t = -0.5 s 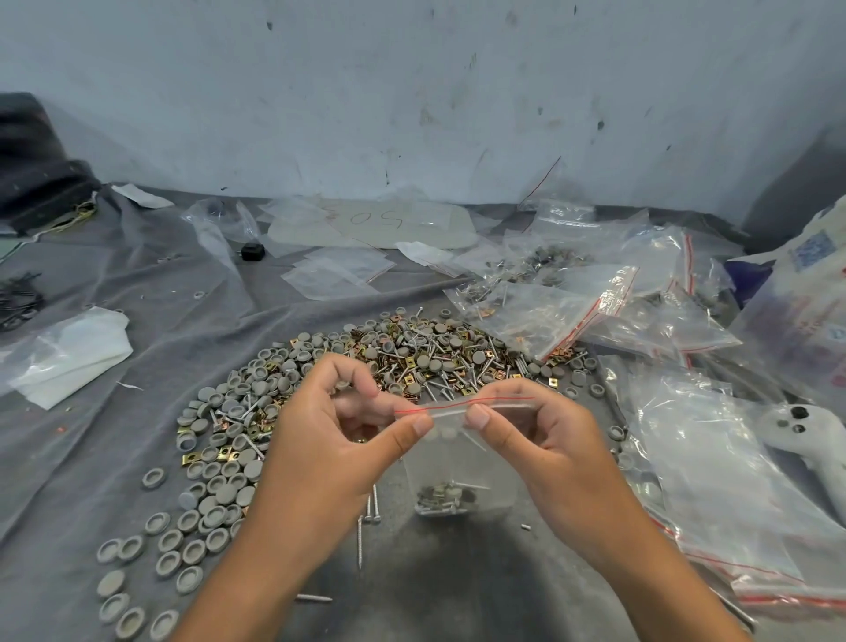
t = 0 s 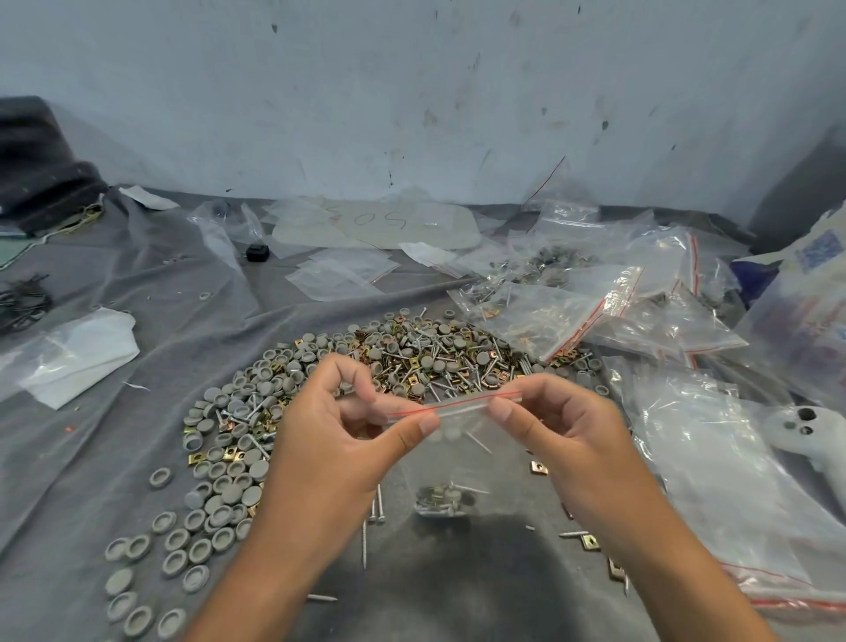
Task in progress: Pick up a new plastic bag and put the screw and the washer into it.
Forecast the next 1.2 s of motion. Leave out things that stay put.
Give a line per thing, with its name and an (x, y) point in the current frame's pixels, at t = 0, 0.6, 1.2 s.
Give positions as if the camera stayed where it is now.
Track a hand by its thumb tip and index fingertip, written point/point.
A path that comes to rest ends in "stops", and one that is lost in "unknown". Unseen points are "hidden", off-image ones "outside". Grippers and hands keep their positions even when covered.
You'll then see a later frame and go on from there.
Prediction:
small clear zip bag with screws and washers: (453, 459) (449, 470) (483, 383)
left hand: (442, 421)/(376, 400) (452, 431)/(399, 400) (410, 395)/(381, 344)
right hand: (490, 407)/(482, 402) (474, 418)/(470, 412) (501, 298)/(492, 315)

